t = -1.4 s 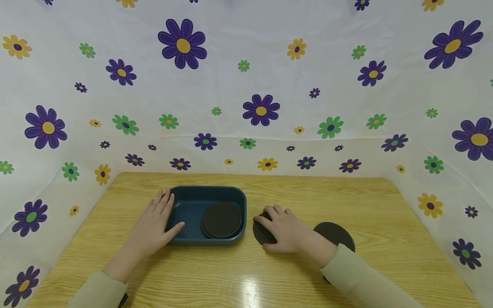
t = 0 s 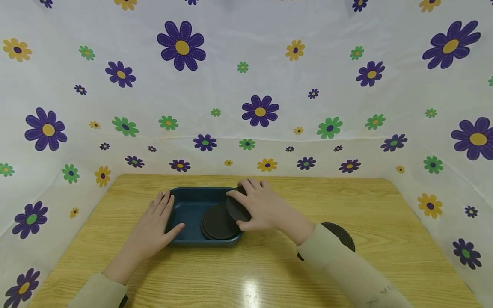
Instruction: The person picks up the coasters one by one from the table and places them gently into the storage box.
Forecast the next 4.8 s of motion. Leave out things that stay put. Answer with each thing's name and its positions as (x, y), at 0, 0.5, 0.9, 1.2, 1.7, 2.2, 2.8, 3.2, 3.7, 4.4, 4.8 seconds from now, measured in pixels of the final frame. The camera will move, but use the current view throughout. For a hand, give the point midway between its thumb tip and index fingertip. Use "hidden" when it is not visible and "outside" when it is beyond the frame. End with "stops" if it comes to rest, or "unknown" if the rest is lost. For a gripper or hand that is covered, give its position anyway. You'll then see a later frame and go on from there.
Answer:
round black coaster: (243, 204) (227, 205) (222, 208) (220, 212) stops
right hand: (234, 206) (219, 207) (212, 209) (211, 212) (211, 215) (213, 213) (223, 211) (235, 210) (251, 213) (271, 221) (282, 226)

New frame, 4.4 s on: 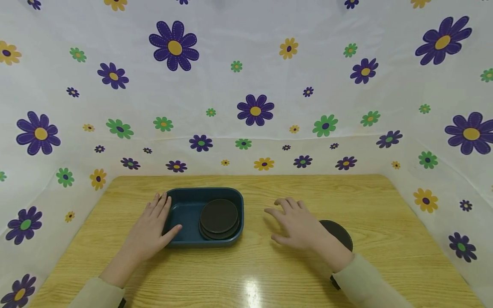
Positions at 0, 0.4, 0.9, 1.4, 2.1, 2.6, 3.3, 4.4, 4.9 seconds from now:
round black coaster: (332, 240) (332, 240) (332, 240) (332, 240) (331, 238) (330, 233) (309, 216) (258, 204) (237, 206)
right hand: (268, 220) (280, 225) (297, 228) (307, 231) (312, 234) (313, 231) (295, 214) (247, 206) (227, 208)

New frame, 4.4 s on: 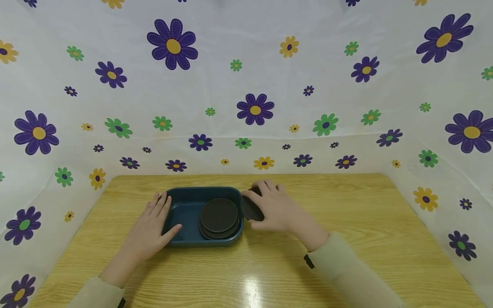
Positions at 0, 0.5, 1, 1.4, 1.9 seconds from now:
round black coaster: (258, 204) (237, 205) (223, 209) (216, 210) (214, 213)
right hand: (247, 205) (227, 208) (214, 213) (205, 213) (204, 215)

